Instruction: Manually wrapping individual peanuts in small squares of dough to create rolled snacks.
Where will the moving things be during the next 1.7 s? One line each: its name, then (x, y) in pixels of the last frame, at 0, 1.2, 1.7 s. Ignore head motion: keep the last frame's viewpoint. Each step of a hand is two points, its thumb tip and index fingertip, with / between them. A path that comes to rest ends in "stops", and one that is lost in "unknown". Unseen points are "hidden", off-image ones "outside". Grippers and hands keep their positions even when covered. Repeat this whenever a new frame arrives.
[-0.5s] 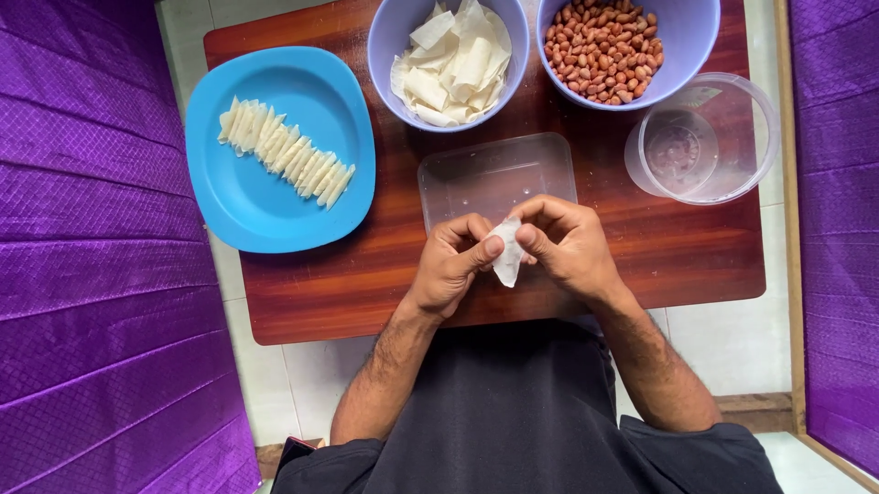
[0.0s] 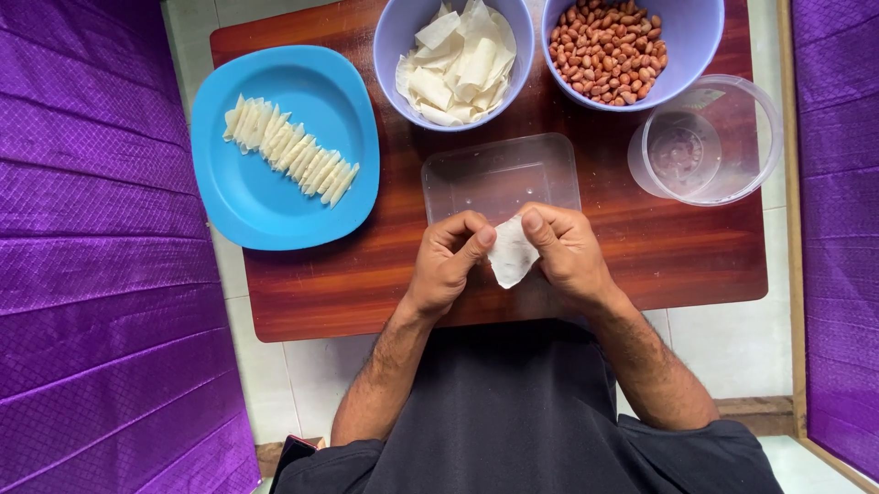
left hand: (494, 229)/(490, 253) (502, 230)/(496, 244) (482, 208)/(487, 228)
right hand: (525, 208)/(515, 249) (509, 217)/(513, 256) (517, 232)/(520, 258)

